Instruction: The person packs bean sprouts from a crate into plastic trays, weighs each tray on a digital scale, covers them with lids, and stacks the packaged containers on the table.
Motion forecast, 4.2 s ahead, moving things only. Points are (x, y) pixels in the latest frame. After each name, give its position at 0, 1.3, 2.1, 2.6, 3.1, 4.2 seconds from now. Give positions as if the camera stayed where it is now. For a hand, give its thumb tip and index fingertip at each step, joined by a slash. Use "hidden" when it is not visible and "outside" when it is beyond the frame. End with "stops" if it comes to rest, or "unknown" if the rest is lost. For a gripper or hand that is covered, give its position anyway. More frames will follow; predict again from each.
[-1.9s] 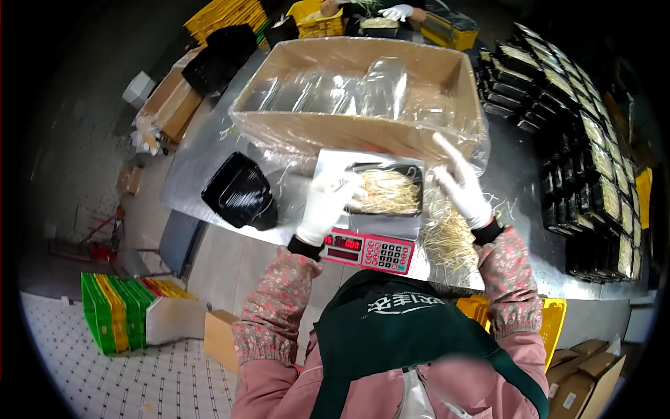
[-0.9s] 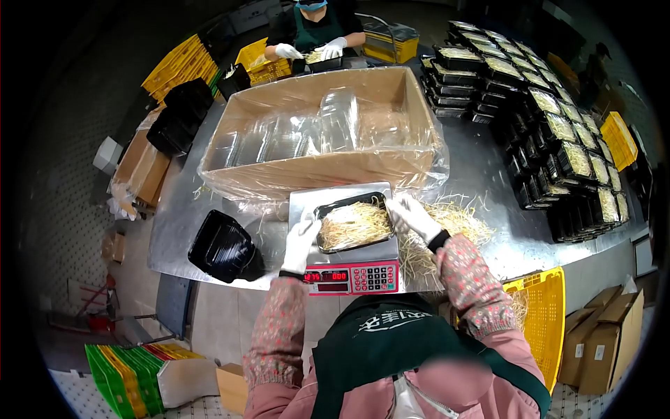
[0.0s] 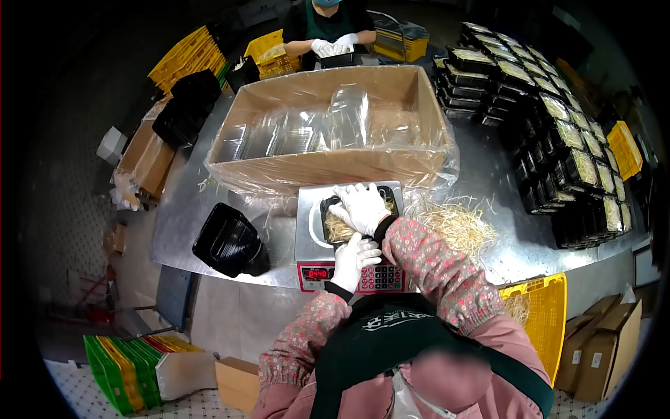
black plastic tray filled with sprouts: (356, 217) (547, 230) stops
clear plastic lid: (356, 215) (548, 229) stops
black plastic tray: (225, 239) hidden (226, 236) (276, 151) (487, 210) (480, 218)
left hand: (356, 232)/(369, 239) (368, 214)/(368, 214) (222, 241)/(219, 242) (279, 173)/(274, 170) (477, 229)/(485, 225) (502, 318)/(499, 305)
right hand: (334, 210)/(339, 189) (547, 240)/(547, 242) (491, 270)/(507, 252) (318, 272)/(311, 245) (437, 273)/(449, 255) (476, 350)/(480, 342)

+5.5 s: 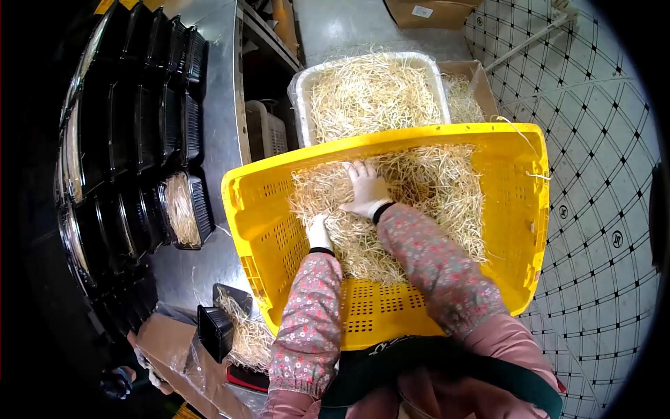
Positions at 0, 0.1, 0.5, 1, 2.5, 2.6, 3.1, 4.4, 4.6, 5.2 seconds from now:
bunch of bean sprouts: (340, 204) (329, 197) (385, 247) (408, 239) (403, 261) (403, 267) (399, 255) (363, 238) (354, 216) (348, 194)
left hand: (321, 212)/(323, 210) (324, 212)/(329, 208) (353, 257)/(359, 245) (352, 263)/(348, 259) (350, 274)/(347, 249) (359, 285)/(358, 258) (353, 276)/(350, 257) (330, 249)/(324, 237) (354, 233)/(340, 224) (347, 212)/(340, 206)
right hand: (346, 205)/(350, 166) (343, 220)/(350, 187) (415, 266)/(397, 227) (458, 253)/(458, 225) (454, 266)/(452, 246) (453, 280)/(447, 260) (466, 252)/(455, 234) (398, 215)/(401, 195) (360, 239)/(373, 216) (356, 218)/(360, 197)

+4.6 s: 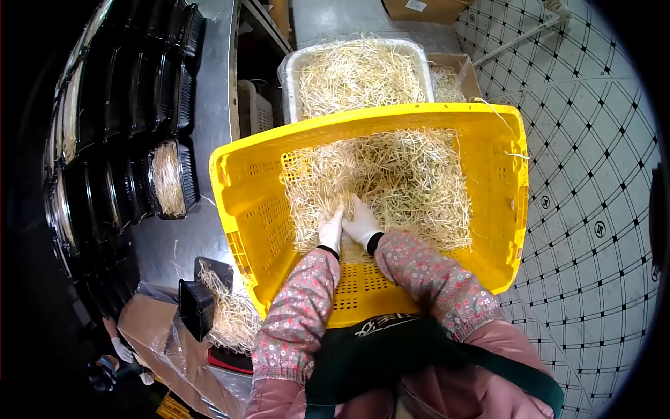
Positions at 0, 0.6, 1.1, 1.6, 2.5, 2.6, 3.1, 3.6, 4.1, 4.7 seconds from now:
bunch of bean sprouts: (337, 191) (332, 169) (335, 194) (340, 198) (352, 195) (361, 161) (351, 205) (340, 181) (357, 176) (338, 198)
left hand: (336, 208)/(323, 200) (330, 186)/(323, 182) (308, 206)/(314, 206) (328, 224)/(307, 210) (333, 246)/(324, 234) (326, 255)/(320, 241) (343, 250)/(334, 208) (334, 204)/(316, 169) (326, 238)/(316, 221) (326, 228)/(318, 225)
right hand: (342, 213)/(355, 192) (339, 192)/(343, 173) (346, 166)/(350, 144) (348, 168)/(349, 150) (372, 188)/(364, 180) (372, 165)/(373, 155) (361, 217)/(355, 164) (367, 188)/(350, 164) (387, 158)/(388, 153) (338, 176)/(337, 141)

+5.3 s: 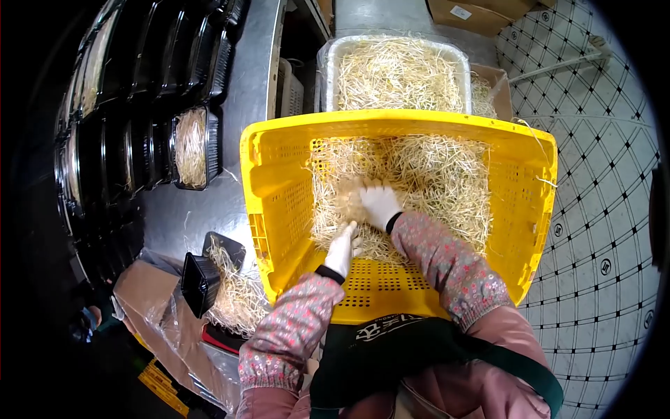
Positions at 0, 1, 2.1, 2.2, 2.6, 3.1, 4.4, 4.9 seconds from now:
black plastic tray: (200, 283) (202, 267) (224, 370) (228, 371) (230, 374) (228, 375) (227, 381) (226, 387)
bunch of bean sprouts: (354, 201) (355, 202) (226, 394) (229, 391) (228, 387) (225, 384) (224, 380) (226, 387)
left hand: (349, 222)/(349, 221) (193, 295)/(200, 295) (228, 393)/(219, 387) (232, 392)/(222, 392) (232, 388)/(218, 389) (231, 386)/(218, 387) (228, 383)/(215, 381) (238, 402)/(229, 402)
right hand: (369, 209)/(359, 179) (380, 214)/(373, 179) (229, 388)/(213, 391) (233, 384)/(218, 387) (238, 385)/(215, 384) (213, 377)/(211, 373) (210, 373)/(209, 369) (233, 371)/(207, 355)

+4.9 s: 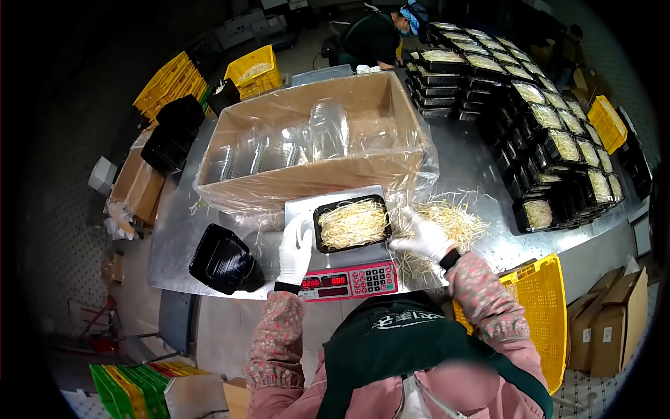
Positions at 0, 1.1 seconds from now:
left hand: (310, 233)/(301, 216) (331, 213)/(326, 194)
right hand: (398, 242)/(410, 208) (393, 208)/(392, 188)

